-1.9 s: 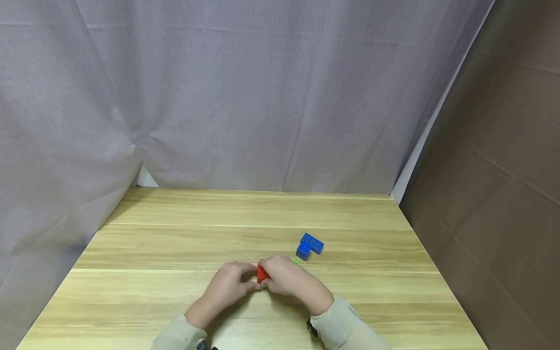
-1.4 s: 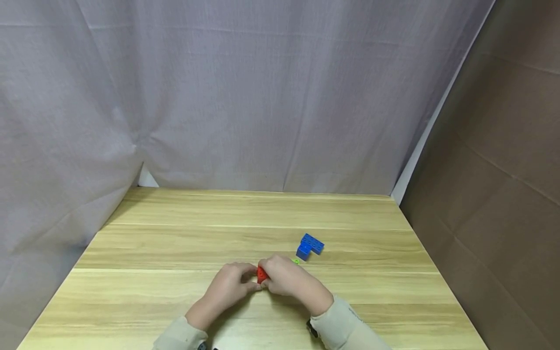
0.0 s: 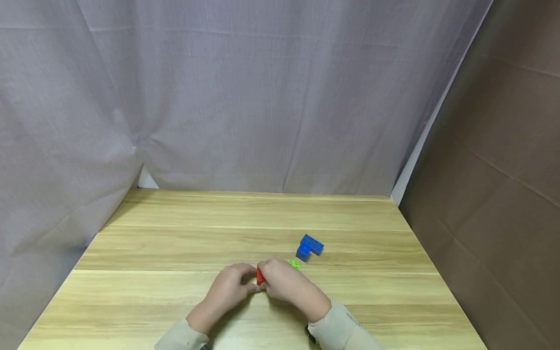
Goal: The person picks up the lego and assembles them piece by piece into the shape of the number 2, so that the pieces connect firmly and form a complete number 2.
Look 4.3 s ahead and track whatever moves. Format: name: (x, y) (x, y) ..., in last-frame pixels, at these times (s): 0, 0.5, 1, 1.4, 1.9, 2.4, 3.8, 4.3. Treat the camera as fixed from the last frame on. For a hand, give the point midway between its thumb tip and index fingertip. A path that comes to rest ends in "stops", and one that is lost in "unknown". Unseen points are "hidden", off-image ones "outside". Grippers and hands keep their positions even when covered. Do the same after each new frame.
right hand: (273, 280) (273, 280) (273, 281) (273, 281) (270, 271) (268, 273) (272, 275) (283, 264)

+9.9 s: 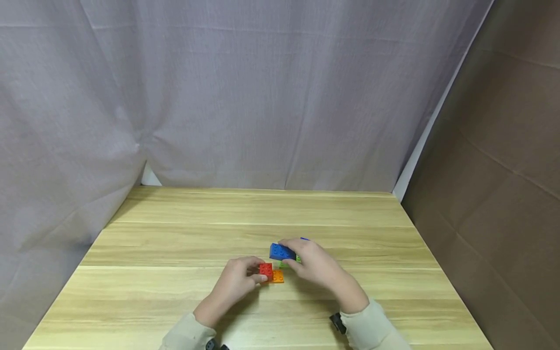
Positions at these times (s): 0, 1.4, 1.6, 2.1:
blue flat lego plate: (282, 252) (272, 267) stops
right hand: (290, 251) (278, 265) stops

